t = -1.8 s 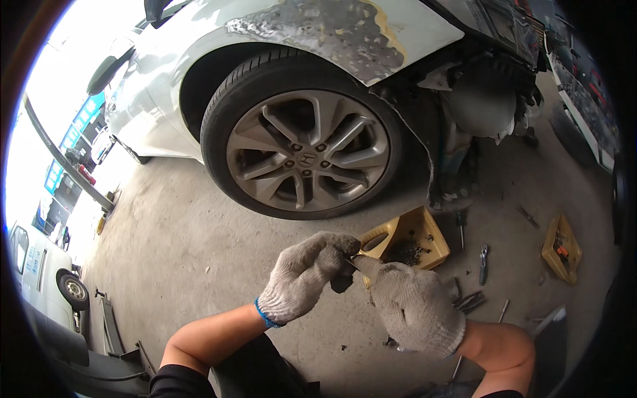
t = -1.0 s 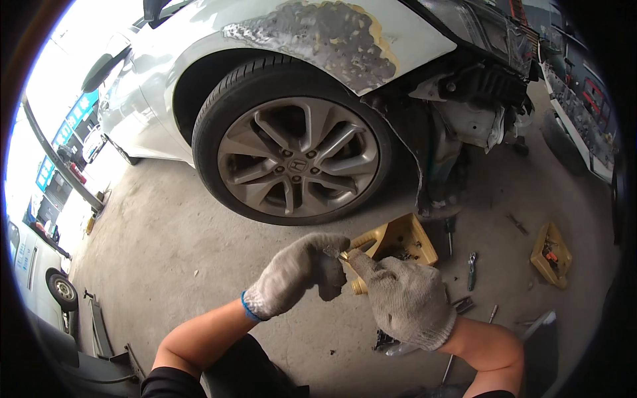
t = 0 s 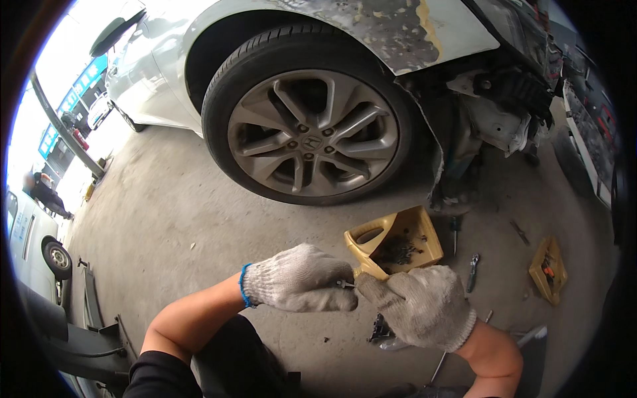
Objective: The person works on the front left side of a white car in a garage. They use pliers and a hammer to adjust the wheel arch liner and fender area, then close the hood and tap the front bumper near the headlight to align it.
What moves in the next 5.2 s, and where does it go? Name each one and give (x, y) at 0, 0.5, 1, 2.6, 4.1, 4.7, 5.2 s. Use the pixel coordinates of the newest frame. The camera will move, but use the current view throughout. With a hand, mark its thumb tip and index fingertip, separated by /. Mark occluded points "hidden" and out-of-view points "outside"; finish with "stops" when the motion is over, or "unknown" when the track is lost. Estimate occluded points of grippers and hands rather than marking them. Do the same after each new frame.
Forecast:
blue-handled screwdriver: (351, 286) (354, 286) (359, 281) (355, 273) (300, 210) hidden hidden
dark metal pliers: (465, 307) (465, 307) (465, 307) (465, 307) (377, 212) (356, 232) (358, 233)
small metal clip: (342, 284) hidden hidden hidden hidden (323, 207) (328, 211)
left hand: (349, 303)/(347, 284) (349, 298)/(334, 285) (346, 292)/(339, 277) (345, 240)/(356, 247) (304, 219)/(323, 209) (296, 231)/(314, 210) (303, 232)/(321, 211)
right hand: (386, 294)/(365, 273) (389, 305)/(367, 277) (393, 307)/(373, 274) (391, 279)/(396, 259) (372, 254)/(354, 245) (369, 263)/(351, 234) (368, 263)/(356, 242)

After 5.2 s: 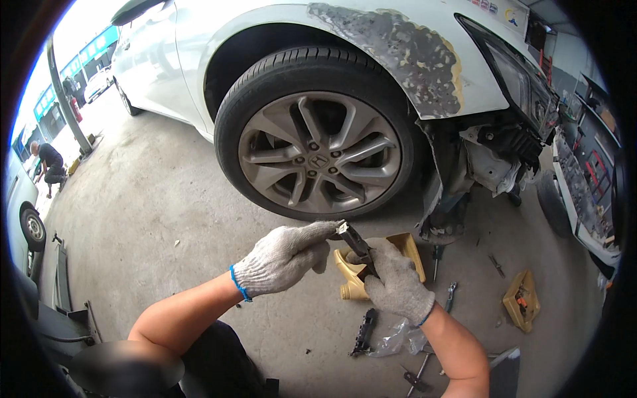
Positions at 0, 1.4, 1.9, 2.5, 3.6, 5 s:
left hand: (320, 245)/(337, 227) (319, 250)/(329, 233) (317, 249)/(327, 234) (327, 254)/(337, 249) (328, 253)/(340, 252) (328, 259)/(337, 257)
right hand: (370, 279)/(360, 259) (365, 277)/(362, 271) (365, 284)/(351, 275) (366, 285)/(358, 284) (370, 282)/(366, 279) (364, 275)/(364, 271)

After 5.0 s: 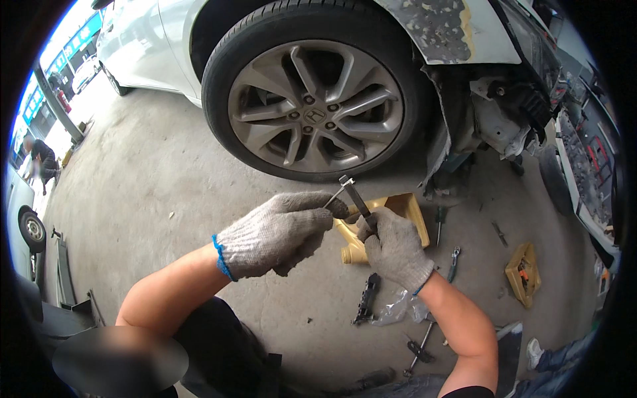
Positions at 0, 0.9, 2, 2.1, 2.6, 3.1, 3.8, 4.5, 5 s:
blue-handled screwdriver: (326, 205) (305, 187) (295, 174) (294, 175) (309, 192) (323, 210) (357, 246) (416, 226) (431, 192)
dark metal pliers: (364, 211) (362, 250) (334, 287) (327, 295) (335, 301) stops
left hand: (329, 217)/(338, 215) (323, 204)/(341, 188) (317, 189)/(327, 185) (317, 193)/(325, 186) (334, 206)/(340, 204) (345, 225)/(340, 223) (363, 218)/(362, 221) (416, 161)/(412, 164) (422, 96)/(428, 89)
right hand: (369, 236)/(368, 231) (377, 289)/(350, 287) (347, 297)/(350, 293) (337, 304)/(338, 302) (349, 231)/(351, 221) (347, 243)/(351, 216) (375, 197)/(377, 192) (435, 172)/(433, 160) (454, 149)/(456, 137)

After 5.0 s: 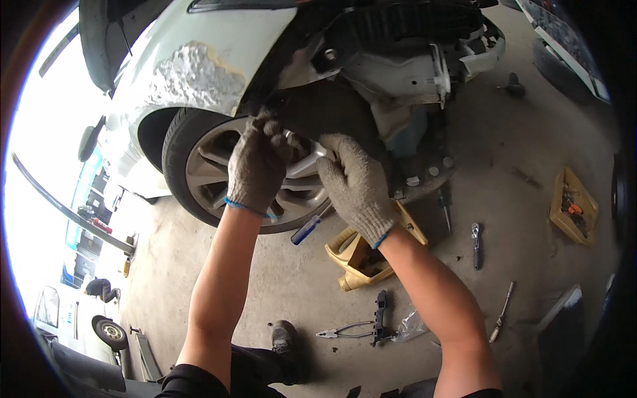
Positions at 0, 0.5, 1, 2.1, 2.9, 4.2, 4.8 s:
blue-handled screwdriver: (318, 219) (299, 213) hidden (295, 189) (298, 169) (295, 159) (337, 234)
left hand: (272, 134)/(281, 118) (265, 111)/(276, 93) (278, 94)/(302, 93) (271, 91)/(281, 69) (277, 88)/(289, 68) (283, 90)/(300, 79) (307, 87)/(300, 74)
right hand: (322, 160)/(326, 143) (296, 152)/(300, 135) (351, 151)/(362, 126) (280, 112)/(292, 110) (284, 99)/(283, 104) (288, 102)/(288, 100) (359, 193)/(365, 196)

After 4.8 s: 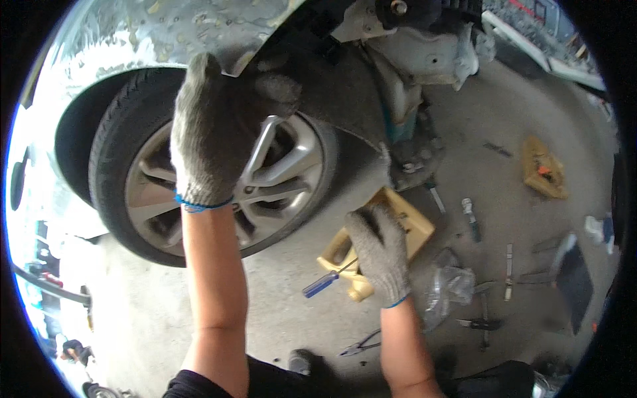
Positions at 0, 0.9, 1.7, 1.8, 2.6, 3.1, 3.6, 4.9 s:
blue-handled screwdriver: (335, 274) (357, 270) (354, 273) (353, 269) (369, 236) (304, 205) hidden (220, 125)
left hand: (277, 93)/(263, 74) (164, 57)/(233, 56) (157, 82)/(214, 78) (145, 90)/(200, 78) (363, 259)/(345, 214) (320, 280)/(303, 246) (220, 168)/(206, 142) (172, 142)/(181, 118)
right hand: (351, 220)/(354, 221) (371, 207)/(368, 212) (352, 214)/(357, 210) (354, 212)/(356, 209) (380, 181)/(377, 181) (310, 261)/(310, 202) (281, 168)/(280, 140) (234, 202)/(251, 130)

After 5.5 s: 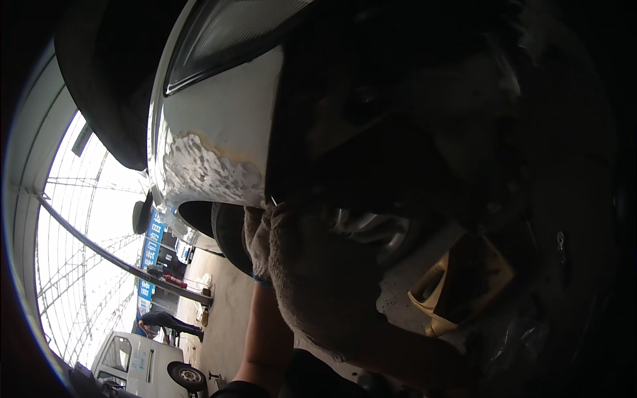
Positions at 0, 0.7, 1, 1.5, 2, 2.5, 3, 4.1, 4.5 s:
blue-handled screwdriver: (275, 204) (354, 223) (349, 224) (355, 227) (323, 204) (312, 192) (313, 194) (283, 261) (276, 277)
left hand: (270, 210)/(270, 187) (270, 202)/(287, 216) (259, 198)/(257, 220) (254, 200)/(272, 199) (227, 194)/(258, 182) (224, 199)/(253, 182) (231, 202)/(256, 185) (306, 235)/(295, 214) (241, 264)/(289, 249)
right hand: (279, 249)/(284, 217) (361, 255)/(368, 218) (355, 254)/(363, 217) (354, 259)/(358, 227) (330, 239)/(338, 199) (323, 209)/(312, 180) (321, 199)/(301, 181) (340, 262)/(322, 253) (289, 278)/(300, 275)

